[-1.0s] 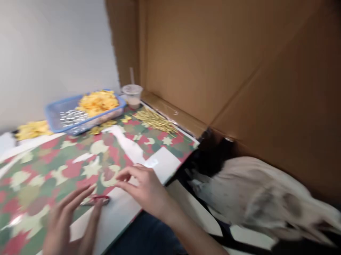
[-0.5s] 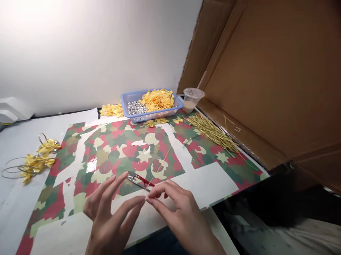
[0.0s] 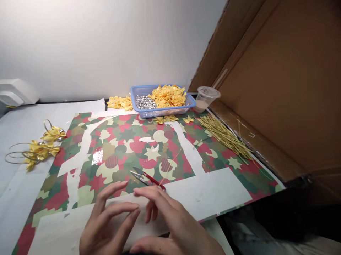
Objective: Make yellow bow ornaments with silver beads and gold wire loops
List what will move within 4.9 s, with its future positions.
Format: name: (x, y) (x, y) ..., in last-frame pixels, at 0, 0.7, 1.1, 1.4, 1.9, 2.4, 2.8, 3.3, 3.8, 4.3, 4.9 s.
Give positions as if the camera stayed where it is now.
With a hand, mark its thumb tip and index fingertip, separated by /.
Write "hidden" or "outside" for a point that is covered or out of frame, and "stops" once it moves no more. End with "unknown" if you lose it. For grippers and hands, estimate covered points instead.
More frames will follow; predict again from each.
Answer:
thin gold wire: (164, 177) (146, 194) (138, 212) (122, 206) (106, 222) (110, 220) (93, 225) (112, 162) (114, 185) (112, 187) (116, 187)
left hand: (132, 204)/(135, 209) (118, 207)/(119, 213) (113, 206)/(115, 211) (62, 205)/(65, 208) (47, 217)/(40, 220) (47, 223)/(45, 229) outside (90, 161)/(110, 175) (112, 186)/(112, 194) (107, 190)/(105, 203) (109, 192)/(107, 205)
right hand: (130, 242)/(132, 196) (136, 213)/(131, 217) (138, 213)/(136, 214) (148, 205)/(147, 214) (146, 208)/(143, 219) (156, 204)/(153, 214) (135, 191)/(136, 199) (116, 159)/(117, 167) (116, 182)/(115, 188) (117, 186)/(110, 187) (121, 183)/(115, 188)

